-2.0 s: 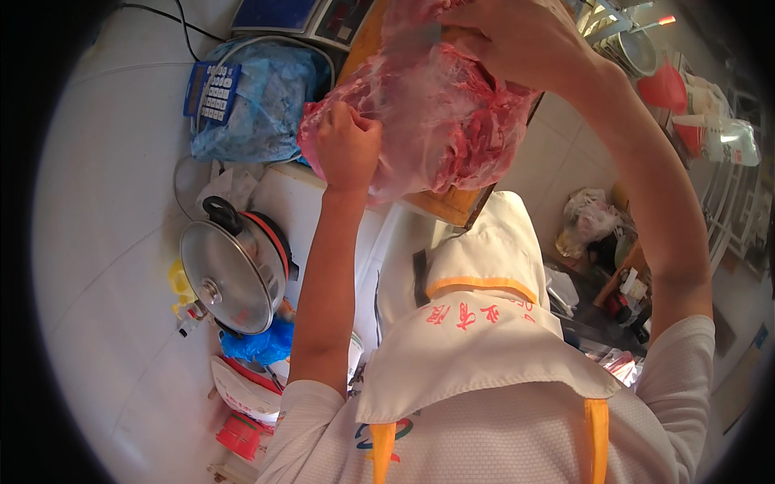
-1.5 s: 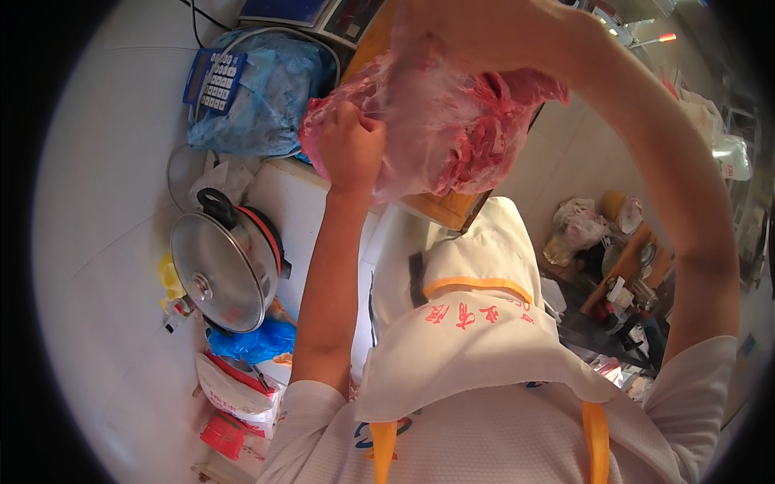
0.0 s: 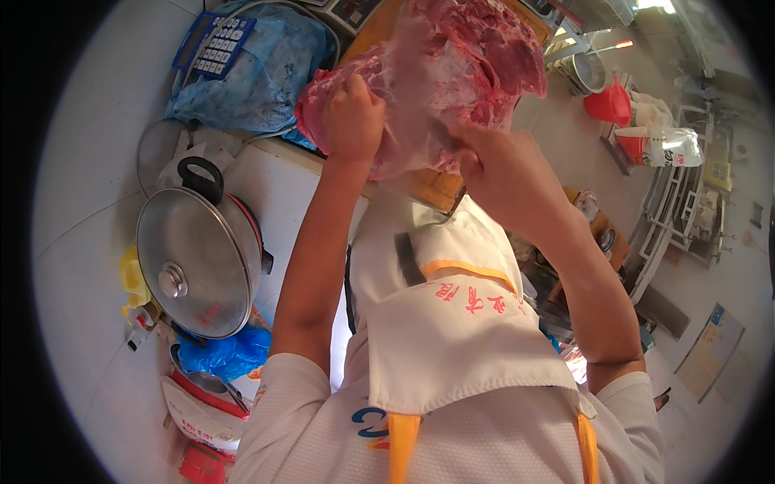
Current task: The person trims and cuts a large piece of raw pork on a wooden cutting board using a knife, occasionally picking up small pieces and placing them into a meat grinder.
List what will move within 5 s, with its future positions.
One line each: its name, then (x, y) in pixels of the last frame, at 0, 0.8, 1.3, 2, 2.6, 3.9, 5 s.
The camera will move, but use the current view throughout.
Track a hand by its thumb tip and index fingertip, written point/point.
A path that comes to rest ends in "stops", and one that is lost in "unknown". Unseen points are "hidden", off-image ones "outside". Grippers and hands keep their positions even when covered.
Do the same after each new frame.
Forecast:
wooden-handled butcher knife: (443, 136) (435, 142) (432, 141) (437, 165) (442, 153) (425, 156) (412, 142)
left hand: (367, 92)/(360, 89) (363, 87)/(356, 87) (359, 85)/(354, 87) (371, 106)/(388, 97) (376, 139)/(382, 128) (370, 138)/(377, 128) (370, 139)/(377, 127)
right hand: (464, 152)/(452, 131) (446, 174)/(443, 164) (445, 183)/(442, 168) (455, 207)/(445, 172) (454, 195)/(452, 157) (440, 205)/(438, 163) (413, 188)/(419, 146)

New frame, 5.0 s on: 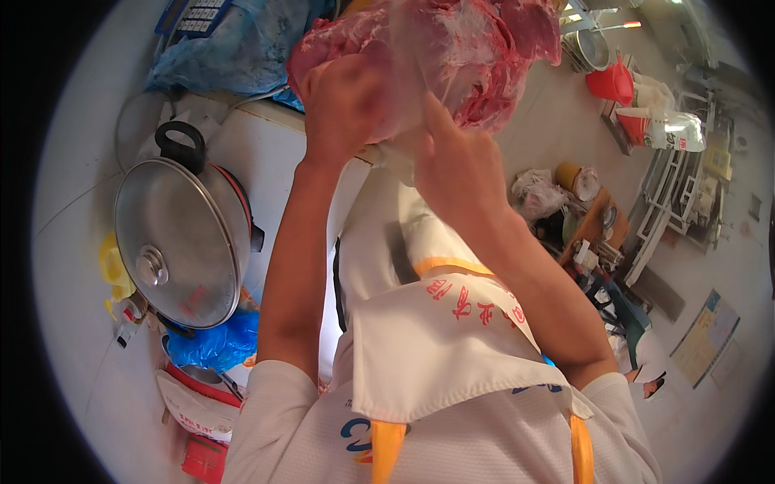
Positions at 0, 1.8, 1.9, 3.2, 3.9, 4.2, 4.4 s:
wooden-handled butcher knife: (424, 97) (542, 126) (527, 115) (426, 81) (432, 103) (437, 116) (434, 126)
large slab of raw pork: (475, 54) (484, 18) (484, 17) (491, 21) (487, 31) stops
left hand: (372, 97)/(380, 84) (487, 105)/(446, 61) (493, 109)/(452, 62) (523, 119)/(485, 65) stops
right hand: (425, 149)/(432, 102) (549, 192)/(557, 139) (536, 174)/(541, 123) (430, 138)/(436, 105) (440, 166)/(446, 141) (444, 175)/(448, 153) (448, 189)/(450, 167)

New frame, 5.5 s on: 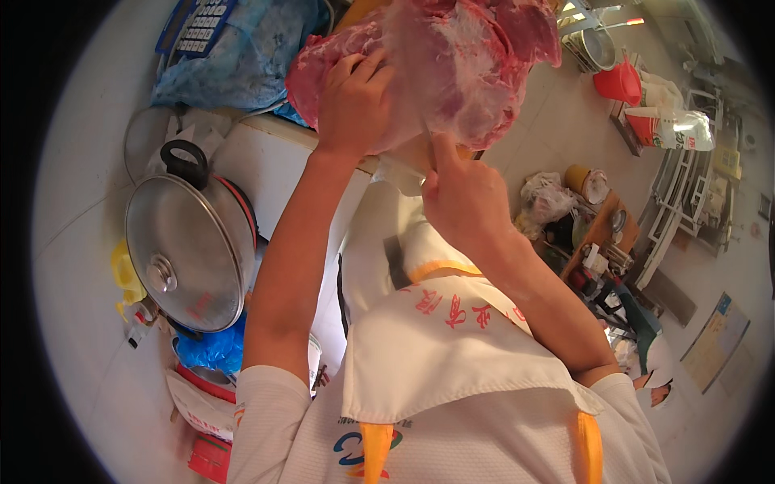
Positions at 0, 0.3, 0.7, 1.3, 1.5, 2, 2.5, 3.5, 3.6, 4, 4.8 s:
wooden-handled butcher knife: (426, 131) (429, 146) (428, 180) (440, 202) (437, 180) (425, 114) (422, 119) (422, 120) (422, 123) (423, 137) (420, 92)
large slab of raw pork: (477, 60) (477, 60) (477, 60) (485, 49) (487, 44) (484, 41) (478, 39) (476, 39) (475, 37) (476, 39) (475, 28)
left hand: (381, 85)/(393, 68) (382, 85)/(393, 66) (384, 87)/(394, 66) (473, 84)/(433, 61) (493, 79)/(451, 61) (516, 78)/(442, 59) (505, 80)/(457, 65) (511, 73)/(446, 49) (515, 72)/(443, 52) (508, 69)/(442, 46) (511, 69)/(450, 44)
right hand: (436, 178)/(442, 157) (430, 190)/(439, 175) (432, 223)/(440, 210) (438, 232)/(448, 218) (410, 214)/(414, 189) (405, 159)/(413, 136) (404, 209)/(411, 175) (405, 189)/(412, 159) (402, 205)/(410, 175) (409, 244)/(412, 209) (419, 149)/(421, 132)

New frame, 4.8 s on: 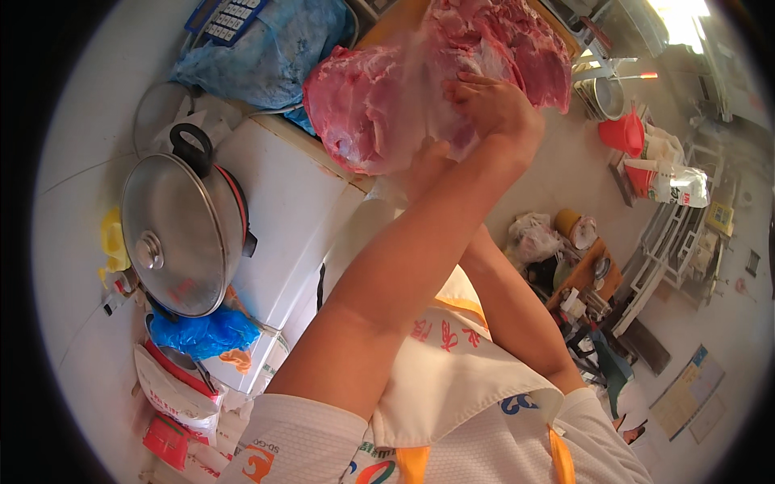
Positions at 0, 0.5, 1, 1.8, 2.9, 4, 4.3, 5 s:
wooden-handled butcher knife: (427, 123) (426, 137) (423, 154) (428, 110) (427, 72) (429, 70) (427, 85) (422, 105)
left hand: (519, 112)/(465, 78) (518, 117)/(464, 80) (515, 111)/(467, 79) (512, 106)/(462, 72) (498, 111)/(488, 108) (403, 60)/(383, 62) (402, 58)/(386, 64) (391, 73)/(374, 71)
right hand: (417, 178)/(422, 161) (410, 190)/(417, 173) (400, 248)/(405, 232) (407, 162)/(412, 149) (386, 84)/(391, 87) (431, 118)/(437, 109) (419, 111)/(428, 107) (414, 146)/(418, 143)

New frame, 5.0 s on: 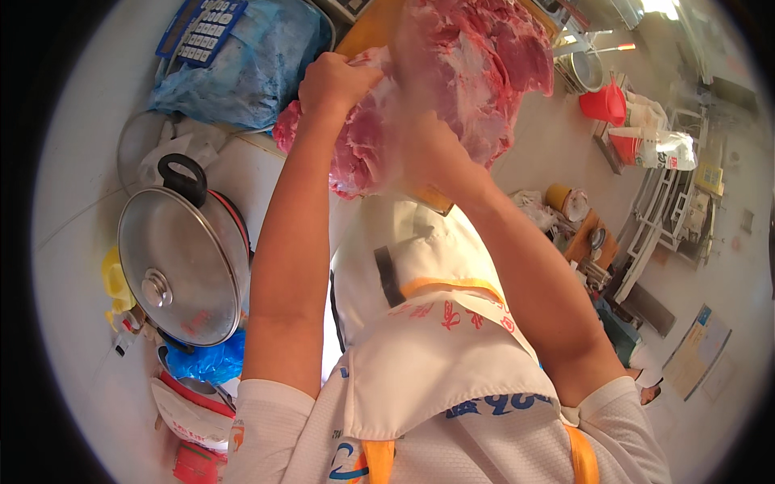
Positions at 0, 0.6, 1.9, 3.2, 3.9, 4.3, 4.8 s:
wooden-handled butcher knife: (406, 103) (404, 116) (418, 169) (549, 133) (584, 147) (592, 144) (592, 124)
smaller rounded chunk of raw pork: (344, 127) (346, 132) (342, 140) (428, 75) (502, 56) (569, 67) (482, 52)
left hand: (373, 76)/(354, 75) (361, 85)/(342, 87) (322, 112)/(320, 111) (426, 83)/(412, 42) (481, 114)/(498, 89) (542, 106)/(535, 99) (455, 14)/(466, 21)
right hand: (402, 145)/(406, 142) (397, 157)/(402, 147) (416, 190)/(416, 168) (544, 166)/(538, 178) (580, 167)/(570, 175) (594, 160)/(582, 166) (595, 140)/(583, 151)

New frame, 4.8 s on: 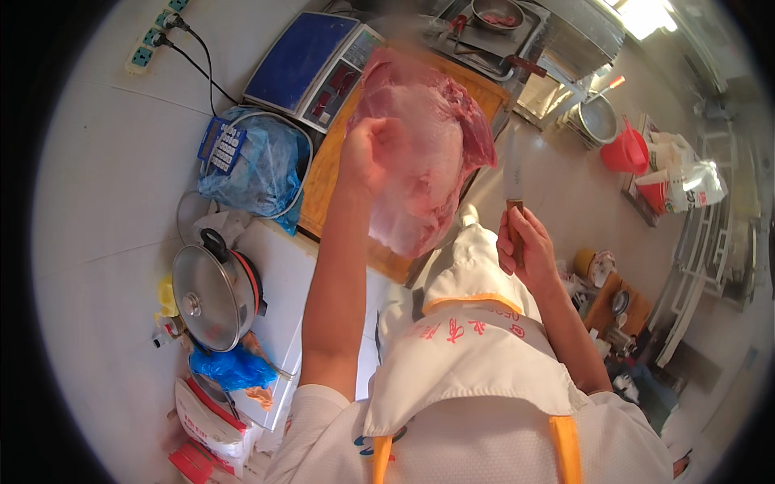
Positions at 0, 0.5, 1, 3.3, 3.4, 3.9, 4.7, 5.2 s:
wooden-handled butcher knife: (513, 191) (523, 113) (500, 95) (425, 70) (425, 73) (431, 97) (442, 104) (448, 105)
left hand: (375, 123)/(387, 126) (363, 173)/(348, 166) (433, 189)/(386, 193) (398, 148)/(391, 148) (398, 150)/(391, 150) (402, 158)/(394, 160) (398, 150)/(388, 137) (401, 152)/(388, 150)
right hand: (518, 207)/(507, 221) (532, 131)/(529, 143) (512, 127)/(515, 128) (455, 110)/(462, 99) (456, 113)/(462, 102) (470, 129)/(472, 120) (480, 135)/(475, 125) (486, 134)/(483, 126)

